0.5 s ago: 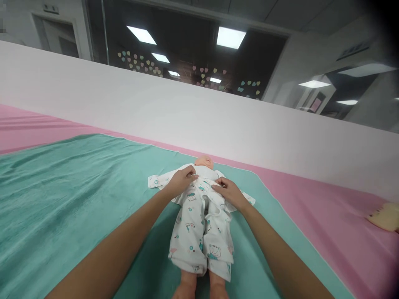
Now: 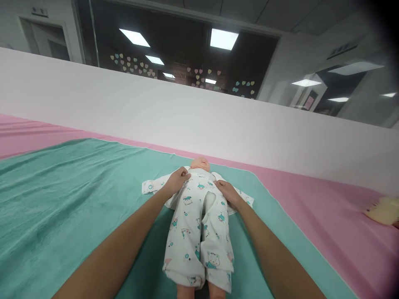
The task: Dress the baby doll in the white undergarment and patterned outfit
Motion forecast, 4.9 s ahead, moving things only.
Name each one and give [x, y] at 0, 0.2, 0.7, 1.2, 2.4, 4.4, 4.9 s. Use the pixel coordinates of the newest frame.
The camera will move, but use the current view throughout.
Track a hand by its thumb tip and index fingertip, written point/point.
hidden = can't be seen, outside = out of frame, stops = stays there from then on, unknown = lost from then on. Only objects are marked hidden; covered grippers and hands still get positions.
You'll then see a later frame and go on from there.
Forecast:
baby doll: [199, 203] [199, 203] [199, 203] [200, 202] [199, 202] hidden [206, 197]
patterned baby pants: [199, 226] [200, 227] [200, 222] [200, 220] [198, 220] hidden [212, 212]
left hand: [191, 175]/[187, 178] [190, 180]/[184, 185] [183, 196]/[185, 191] [187, 190]/[188, 186] [188, 186]/[189, 184] unknown
right hand: [216, 182]/[218, 189] [219, 190]/[217, 193] [219, 196]/[214, 191] [216, 192]/[215, 188] [215, 190]/[211, 191] unknown

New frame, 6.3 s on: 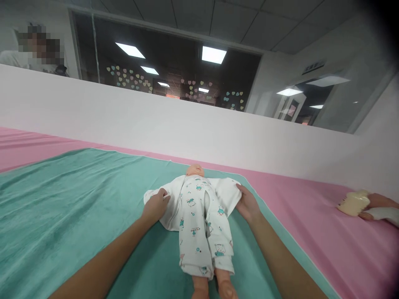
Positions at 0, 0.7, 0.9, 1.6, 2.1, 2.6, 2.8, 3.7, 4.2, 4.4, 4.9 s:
patterned long-sleeved baby shirt: [196, 191] [203, 190] [203, 189] [196, 200] stops
left hand: [169, 196]/[168, 198] [206, 189]/[203, 196] [209, 195]/[207, 205] [197, 174]/[197, 177] [200, 173]/[202, 176] [202, 175]/[202, 177] [202, 174]/[202, 178] [198, 178]/[198, 178] [199, 178]/[197, 175] [199, 178]/[196, 175] [199, 178]/[200, 176]
right hand: [235, 185]/[230, 185] [210, 208]/[209, 213] [223, 200]/[218, 206] [202, 175]/[202, 178] [205, 173]/[203, 174] [204, 178]/[203, 178] [203, 179]/[202, 179] [206, 180]/[203, 186] [208, 179]/[205, 185] [207, 179]/[204, 181] [202, 179]/[201, 178]

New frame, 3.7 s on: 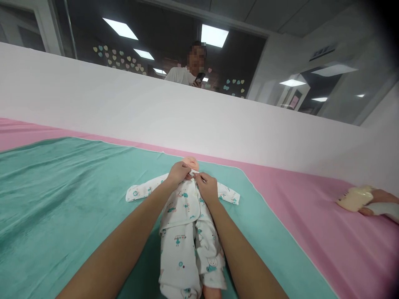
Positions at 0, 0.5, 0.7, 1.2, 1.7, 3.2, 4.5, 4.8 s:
right hand: [198, 174]/[195, 181] [201, 173]/[197, 180] [199, 173]/[197, 175] [194, 173]/[193, 172] [193, 172]/[192, 174] [195, 170]/[193, 172] [196, 169]/[195, 170] [197, 168]/[195, 169]

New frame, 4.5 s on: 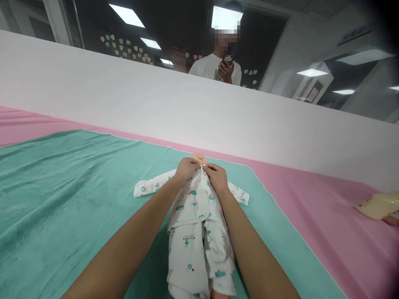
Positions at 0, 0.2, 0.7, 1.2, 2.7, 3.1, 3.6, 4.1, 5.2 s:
right hand: [205, 167]/[204, 168] [206, 166]/[204, 167] [203, 169]/[201, 169] [203, 171]/[199, 172] [207, 177]/[207, 178] [204, 181]/[207, 180] [208, 177]/[205, 179] stops

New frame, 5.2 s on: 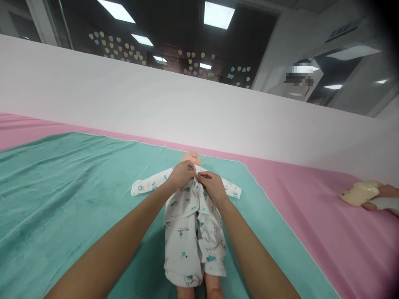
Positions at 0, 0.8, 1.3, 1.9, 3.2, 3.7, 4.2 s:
left hand: [193, 174]/[194, 172] [194, 191]/[195, 189] [186, 184]/[188, 183] [197, 187]/[196, 190] [199, 187]/[199, 191] stops
right hand: [198, 176]/[196, 176] [199, 206]/[199, 198] [194, 189]/[199, 192] [203, 188]/[204, 194] [204, 189]/[202, 192] [204, 190]/[203, 190] [202, 192]/[202, 188]

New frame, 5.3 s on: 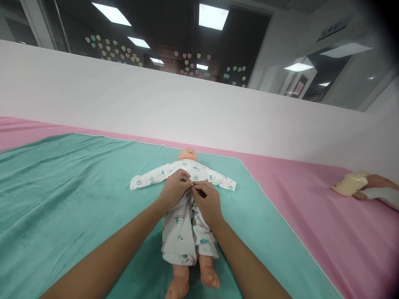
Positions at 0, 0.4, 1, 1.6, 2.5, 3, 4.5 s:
left hand: [189, 182]/[190, 178] [191, 180]/[190, 177] [190, 183]/[193, 181] [136, 179]/[134, 179] [127, 177]/[131, 176] [144, 187]/[141, 176] [177, 254]/[182, 243]
right hand: [195, 188]/[191, 189] [197, 186]/[192, 183] [199, 187]/[191, 182] [234, 184]/[236, 187] [238, 180]/[238, 180] [221, 191]/[222, 179] [206, 257]/[210, 251]

